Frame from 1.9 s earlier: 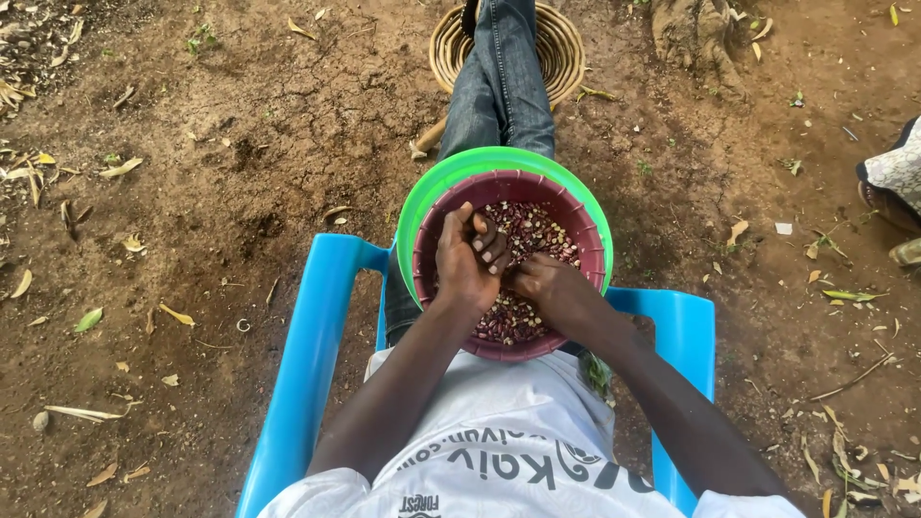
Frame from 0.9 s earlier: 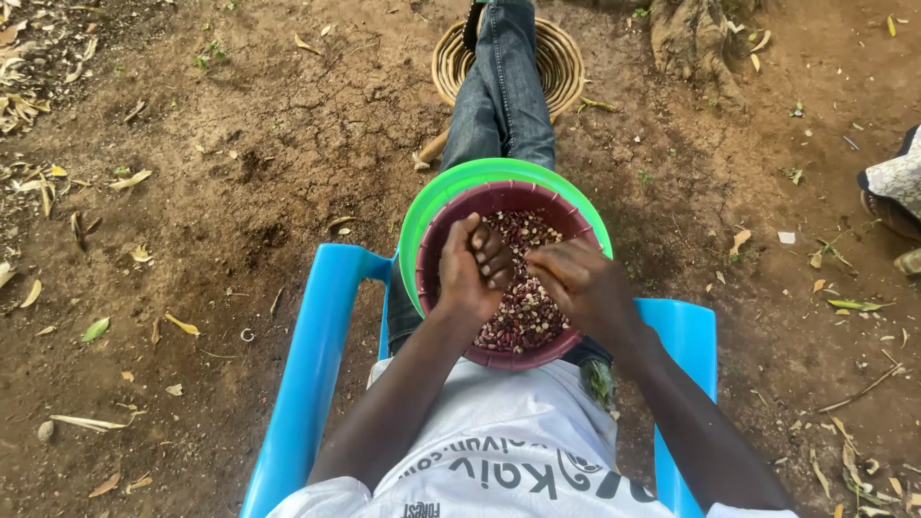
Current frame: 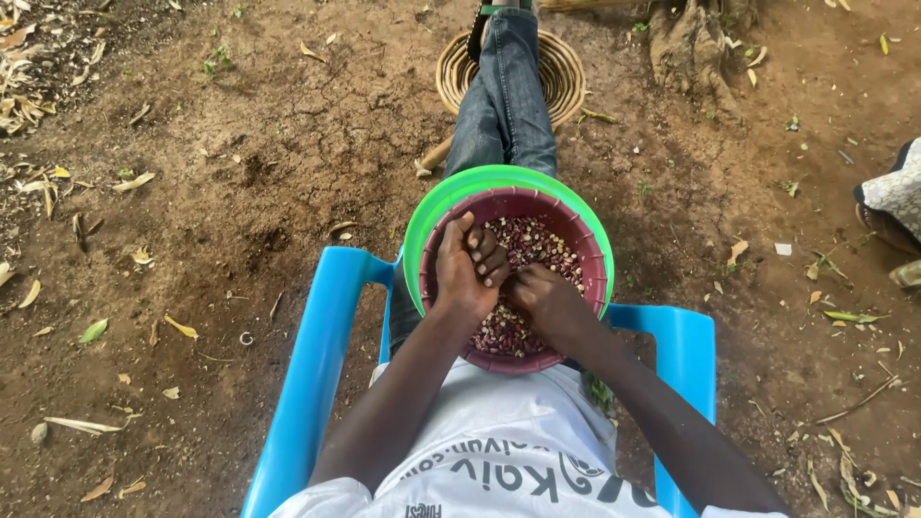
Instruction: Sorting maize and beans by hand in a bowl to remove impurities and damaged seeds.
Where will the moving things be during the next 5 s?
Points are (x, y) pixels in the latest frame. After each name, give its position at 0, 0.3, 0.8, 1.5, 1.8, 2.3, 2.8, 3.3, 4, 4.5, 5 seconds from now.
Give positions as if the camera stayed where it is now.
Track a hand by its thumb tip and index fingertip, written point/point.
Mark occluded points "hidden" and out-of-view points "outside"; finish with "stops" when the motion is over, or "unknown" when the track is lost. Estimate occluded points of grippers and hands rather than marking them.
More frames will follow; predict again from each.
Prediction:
left hand: (471, 216)/(469, 245) (472, 217)/(470, 246) (469, 219)/(467, 248) (474, 219)/(470, 248) (473, 219)/(469, 248) (480, 222)/(492, 236) (496, 228)/(521, 233) (472, 220)/(482, 234) (468, 217)/(470, 246) (472, 219)/(474, 246) (481, 222)/(497, 233)
right hand: (518, 306)/(513, 302) (516, 303)/(515, 299) (525, 286)/(520, 282) (521, 310)/(520, 307) (509, 309)/(515, 301) (526, 267)/(523, 257) (541, 256)/(537, 239) (562, 236)/(554, 223) (517, 316)/(519, 313) (521, 319)/(522, 311) (540, 265)/(539, 247)

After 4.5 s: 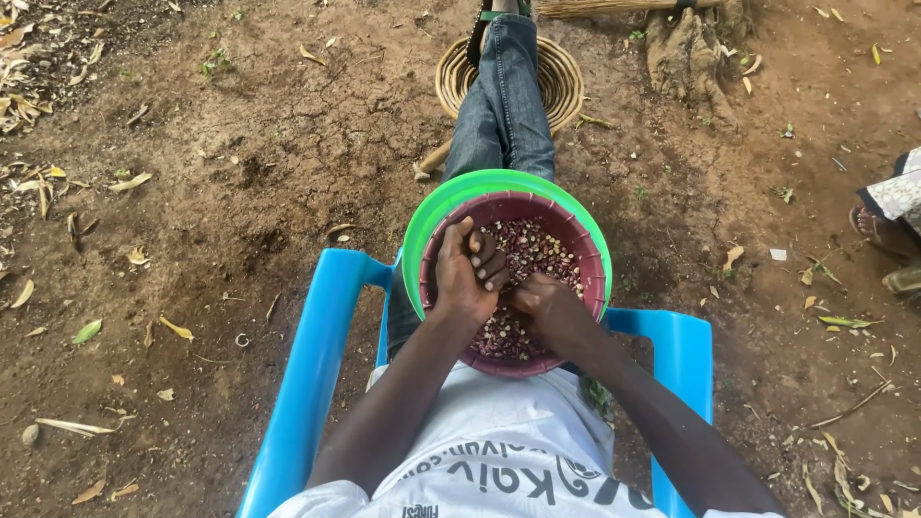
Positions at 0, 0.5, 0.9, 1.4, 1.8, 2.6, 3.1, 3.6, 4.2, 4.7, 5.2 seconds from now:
handful of pale maize kernels: hidden (492, 264) (500, 265) (526, 275) (523, 276) (511, 280) (484, 257) hidden hidden (491, 264) (520, 275)
left hand: (471, 222)/(473, 249) (481, 225)/(497, 236) (493, 229)/(510, 237) (511, 241)/(535, 244) (509, 240)/(536, 242) (510, 239)/(542, 238) (464, 232)/(484, 229) (468, 226)/(476, 247) (475, 227)/(484, 247) (474, 228)/(487, 242) (506, 237)/(538, 240)
right hand: (519, 322)/(520, 314) (539, 268)/(538, 250) (552, 255)/(550, 239) (537, 254)/(539, 238) (542, 254)/(546, 241) (521, 278)/(518, 267) (548, 263)/(546, 255) (511, 300)/(515, 310) (508, 303)/(523, 310) (532, 279)/(526, 269) (531, 271)/(520, 261)

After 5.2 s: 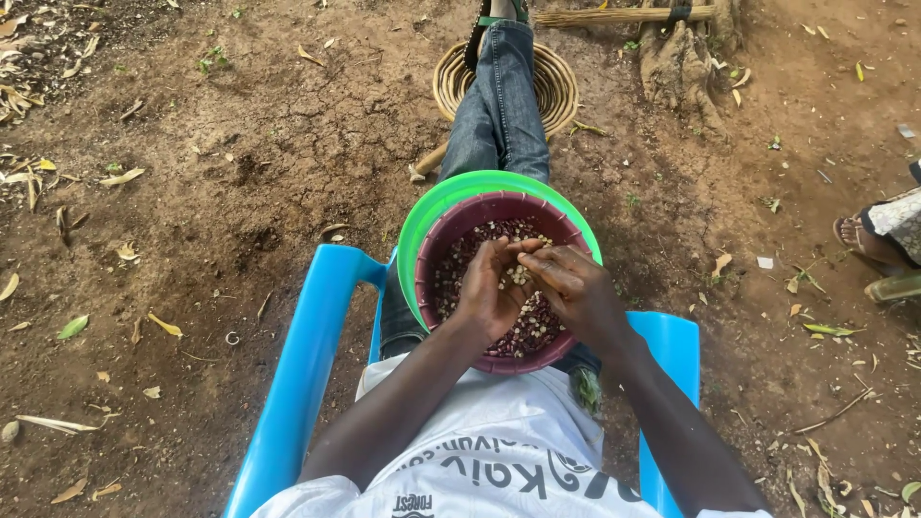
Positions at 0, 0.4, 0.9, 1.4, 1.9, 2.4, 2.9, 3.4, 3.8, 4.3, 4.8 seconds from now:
handful of pale maize kernels: (515, 275) (514, 275) hidden hidden hidden (509, 271) (533, 260) (561, 246) (618, 221) hidden hidden
left hand: (502, 237)/(534, 241) (500, 237)/(532, 242) (468, 227)/(467, 256) (477, 229)/(474, 255) (477, 227)/(475, 254) (489, 232)/(523, 238) (519, 242)/(542, 224) (555, 265)/(555, 246) (546, 261)/(537, 247) outside/(526, 510) (533, 342)/(537, 294)
right hand: (527, 270)/(516, 260) (527, 271)/(517, 249) (524, 302)/(520, 297) (523, 292)/(523, 295) (537, 269)/(540, 261) (529, 261)/(528, 236) (549, 241)/(511, 231) (601, 211)/(569, 235) (658, 196)/(613, 194) (595, 202)/(559, 205) (528, 309)/(523, 252)

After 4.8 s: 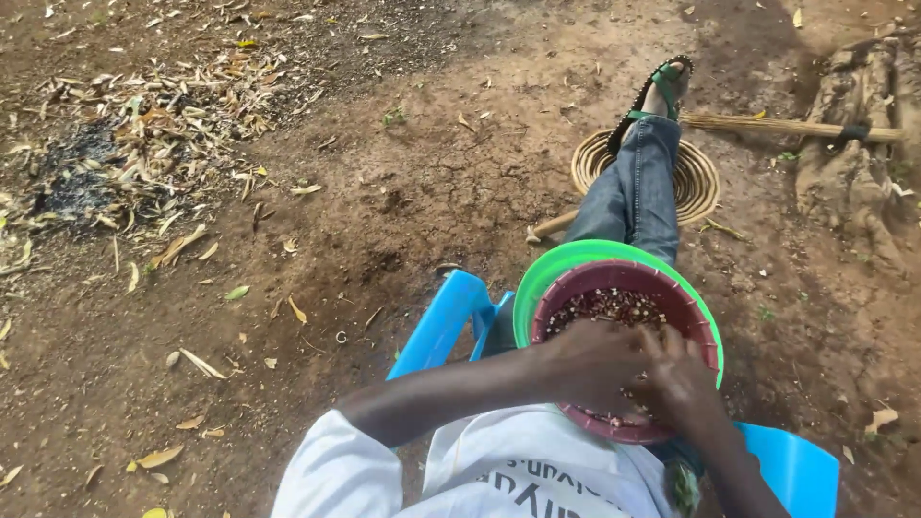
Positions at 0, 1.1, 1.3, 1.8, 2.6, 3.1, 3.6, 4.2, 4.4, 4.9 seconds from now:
left hand: (642, 416)/(654, 370) (597, 353)/(611, 342) (590, 412)/(593, 391) (601, 414)/(586, 403) (600, 410)/(590, 402) (589, 320)/(621, 341) (586, 318)/(625, 347) (595, 329)/(582, 360) stops
right hand: (632, 389)/(639, 330) (640, 339)/(638, 310) (638, 358)/(637, 326) (630, 357)/(627, 351) (625, 362)/(622, 359) (622, 354)/(617, 336) (655, 343)/(645, 328) (645, 369)/(634, 366) (640, 371)/(629, 372) (639, 361)/(622, 361)

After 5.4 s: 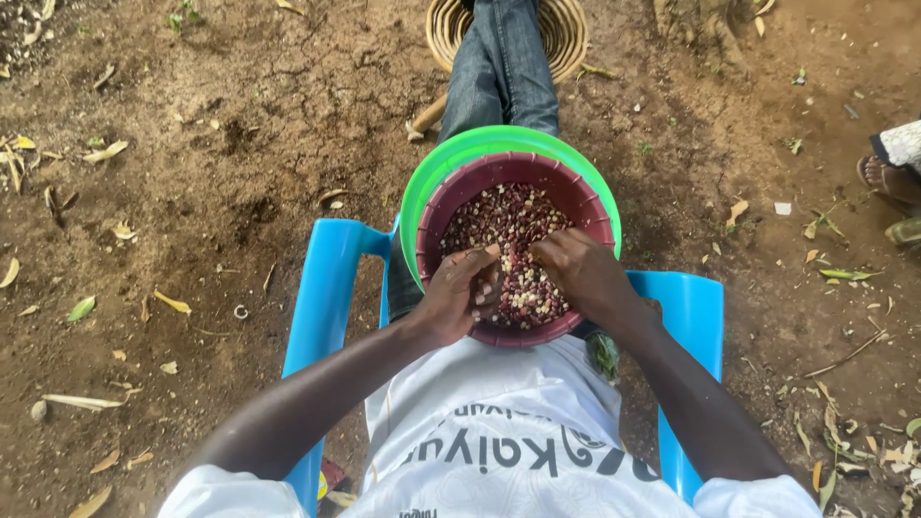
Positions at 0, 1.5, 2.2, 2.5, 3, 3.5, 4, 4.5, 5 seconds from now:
left hand: (499, 247)/(496, 280) (482, 242)/(485, 280) (497, 251)/(494, 285) (498, 252)/(493, 284) (495, 253)/(514, 269) (496, 254)/(525, 267) stops
right hand: (541, 256)/(535, 256) (558, 257)/(552, 257) (563, 257)/(552, 272) (559, 261)/(554, 266) (556, 253)/(546, 248) (558, 249)/(552, 242) (551, 254)/(547, 261) (550, 243)/(542, 239) (554, 252)/(555, 261)

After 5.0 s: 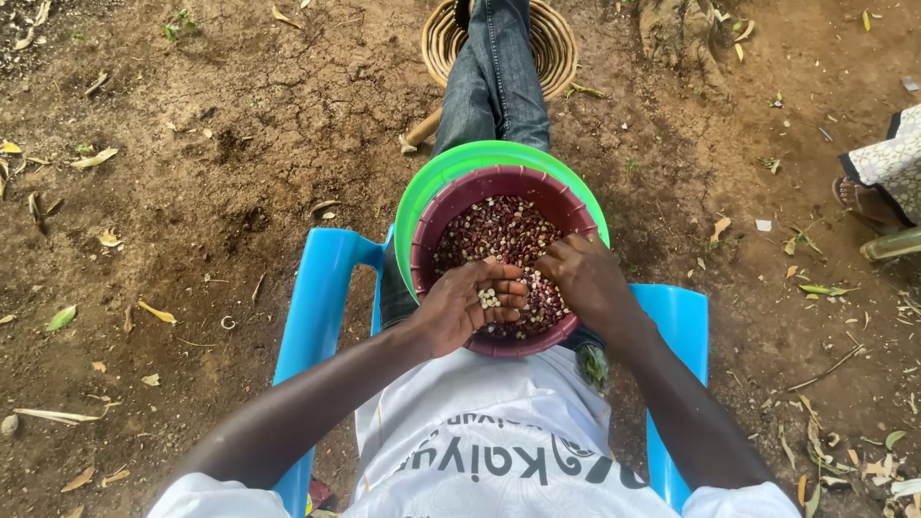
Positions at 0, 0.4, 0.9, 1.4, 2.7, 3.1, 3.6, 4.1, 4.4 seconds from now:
left hand: (491, 264)/(519, 271) (491, 262)/(518, 272) (489, 261)/(518, 272) (485, 257)/(481, 292) (475, 249)/(461, 291) (482, 256)/(465, 294) (484, 263)/(469, 293) (483, 263)/(470, 291) (482, 262)/(479, 286)
right hand: (545, 264)/(546, 273) (543, 256)/(538, 257) (532, 275)/(529, 276) (542, 247)/(535, 227) (518, 288)/(513, 281) (514, 295)/(508, 290) (517, 283)/(511, 270) (541, 246)/(523, 237) (535, 256)/(520, 235)

